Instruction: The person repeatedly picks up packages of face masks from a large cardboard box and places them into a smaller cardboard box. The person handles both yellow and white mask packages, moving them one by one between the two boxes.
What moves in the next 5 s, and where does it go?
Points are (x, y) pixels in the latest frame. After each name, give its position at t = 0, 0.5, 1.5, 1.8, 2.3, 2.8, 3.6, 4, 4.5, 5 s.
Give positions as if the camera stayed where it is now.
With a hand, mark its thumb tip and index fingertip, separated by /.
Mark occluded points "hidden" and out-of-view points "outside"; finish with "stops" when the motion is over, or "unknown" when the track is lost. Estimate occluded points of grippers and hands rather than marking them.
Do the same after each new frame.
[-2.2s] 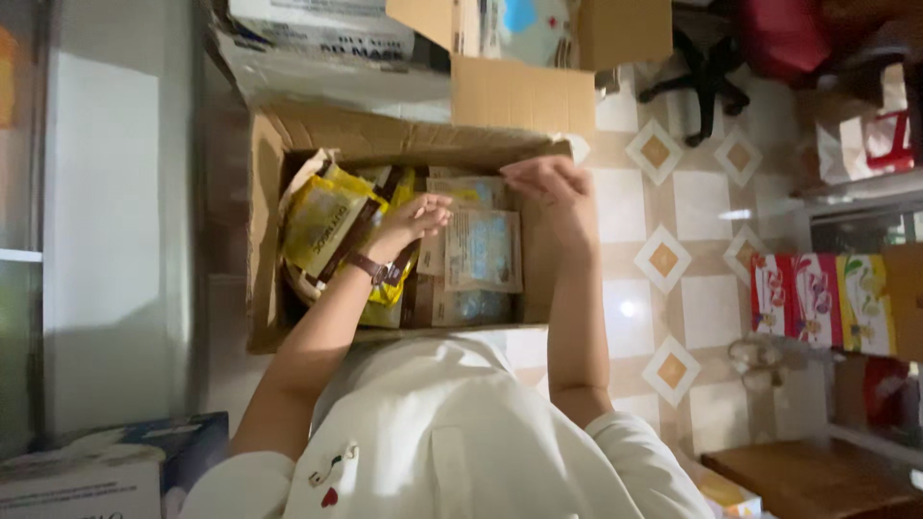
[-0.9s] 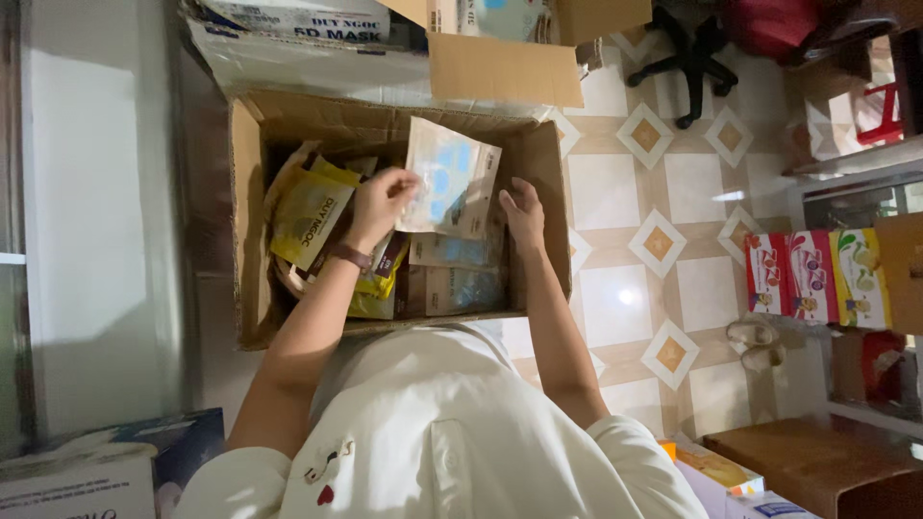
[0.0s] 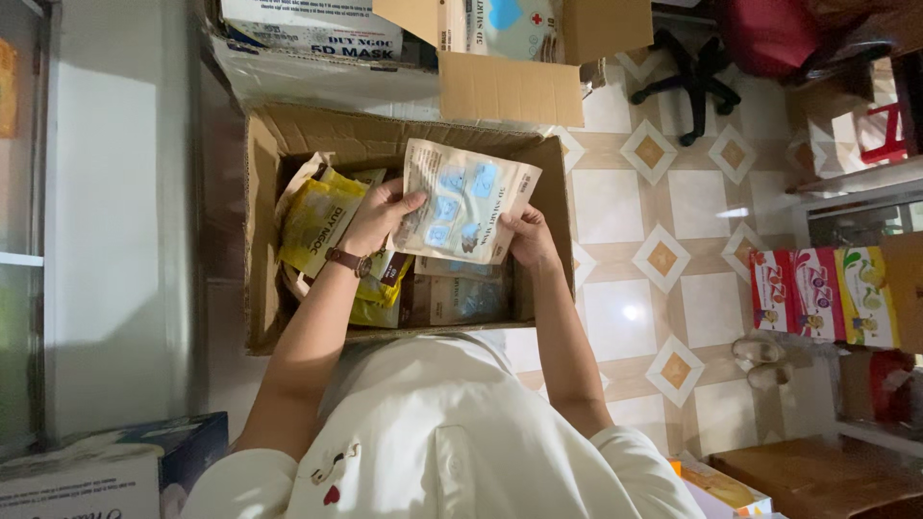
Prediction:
beige mask pack with blue heart: (466, 202) (466, 201) (472, 213) (475, 234) (508, 245) (568, 9) (511, 7) (505, 1) (499, 24) (499, 24)
beige mask pack with blue heart: (459, 267) (459, 267) (459, 267) (459, 267) (459, 267) (459, 267) (459, 267) (459, 267) (459, 267) (454, 235)
left hand: (419, 198)/(428, 197) (415, 193)/(424, 191) (437, 232)/(441, 222) (441, 236)/(452, 230) (425, 205)/(428, 177) (424, 206)/(430, 190) (419, 205)/(426, 193) (418, 207)/(426, 194) (423, 229)/(428, 220) (422, 245)/(423, 231)
right hand: (505, 215)/(503, 207) (505, 211)/(505, 202) (531, 196)/(498, 204) (507, 228)/(500, 203) (541, 231)/(537, 204) (626, 28)/outside outside (532, 8)/outside (476, 224)/(469, 211) (468, 252)/(465, 227)

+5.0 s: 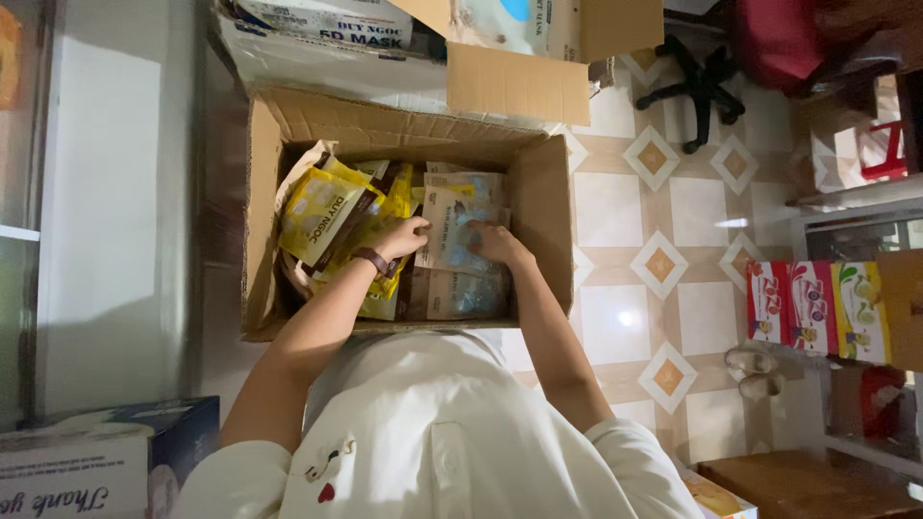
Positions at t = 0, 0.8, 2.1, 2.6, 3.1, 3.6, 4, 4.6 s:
beige mask pack with blue heart: (460, 232) (464, 230) (458, 212) (458, 216) (455, 219) (456, 216) (455, 219) (450, 178)
left hand: (424, 240)/(426, 226) (437, 238)/(432, 242) (427, 189)/(434, 184) (426, 192)/(435, 186) (425, 191)/(436, 188) (423, 192)/(434, 187) (426, 194)/(436, 185) (382, 172)/(412, 152)
right hand: (470, 250)/(468, 224) (471, 251)/(472, 222) (486, 220)/(479, 210) (484, 226)/(482, 214) (482, 227)/(479, 214) (487, 224)/(484, 211) (484, 230)/(482, 217) (499, 231)/(493, 191)

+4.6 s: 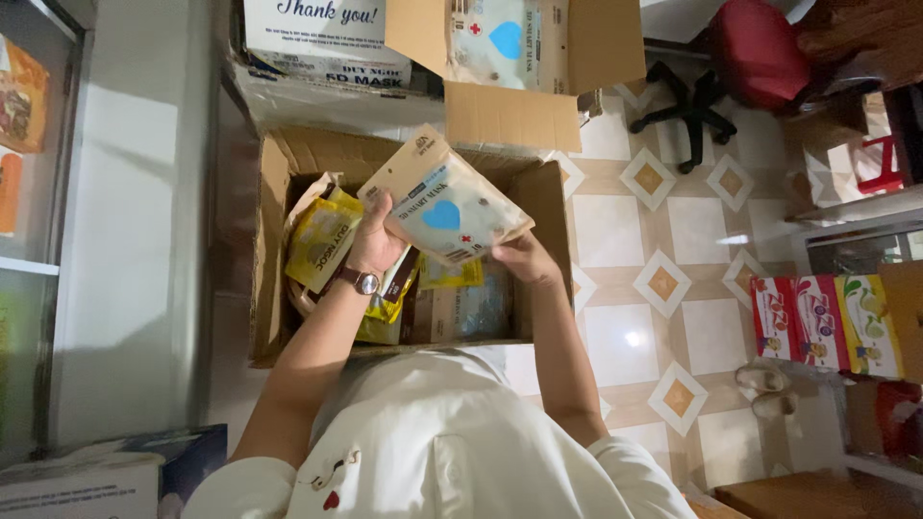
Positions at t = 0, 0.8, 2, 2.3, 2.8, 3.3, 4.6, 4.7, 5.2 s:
beige mask pack with blue heart: (444, 202) (550, 29) (515, 40) (509, 37) (513, 36) (511, 24) hidden hidden hidden
left hand: (380, 199)/(408, 179) (394, 194)/(422, 185) (395, 190)/(421, 185) (395, 191)/(421, 184) (401, 193)/(425, 184) (403, 195)/(420, 187) (406, 198)/(414, 192) (404, 206)/(410, 200) (404, 217)/(410, 211)
right hand: (495, 250)/(487, 213) (610, 25)/(610, 14) (463, 73)/(478, 18) (485, 54)/(495, 3) (612, 92)/(616, 74) (460, 25)/outside (550, 205)/(543, 198) (526, 215)/(521, 207) (485, 262)/(483, 258)

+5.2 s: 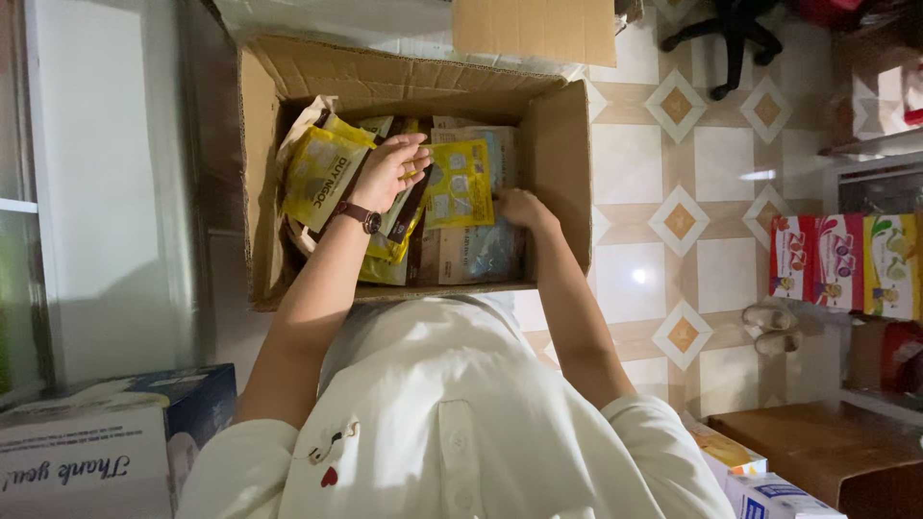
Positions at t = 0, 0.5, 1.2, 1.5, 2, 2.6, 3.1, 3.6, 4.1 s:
beige mask pack with blue heart: hidden hidden hidden (490, 206) (479, 242) (486, 186) (469, 205) (519, 156) outside
left hand: (413, 146)/(420, 139) (418, 142)/(424, 136) (417, 146)/(424, 140) (416, 146)/(424, 141) (418, 147)/(425, 140) (442, 151)/(459, 155) (450, 190)/(453, 183) (398, 123)/(424, 117) (410, 123)/(425, 116)
right hand: (499, 200)/(497, 195) (487, 202)/(479, 177) (487, 209)/(483, 190) (488, 217)/(484, 195) (503, 231)/(500, 211) (533, 199)/(534, 197) (520, 190)/(532, 154) (598, 125)/(591, 140) outside

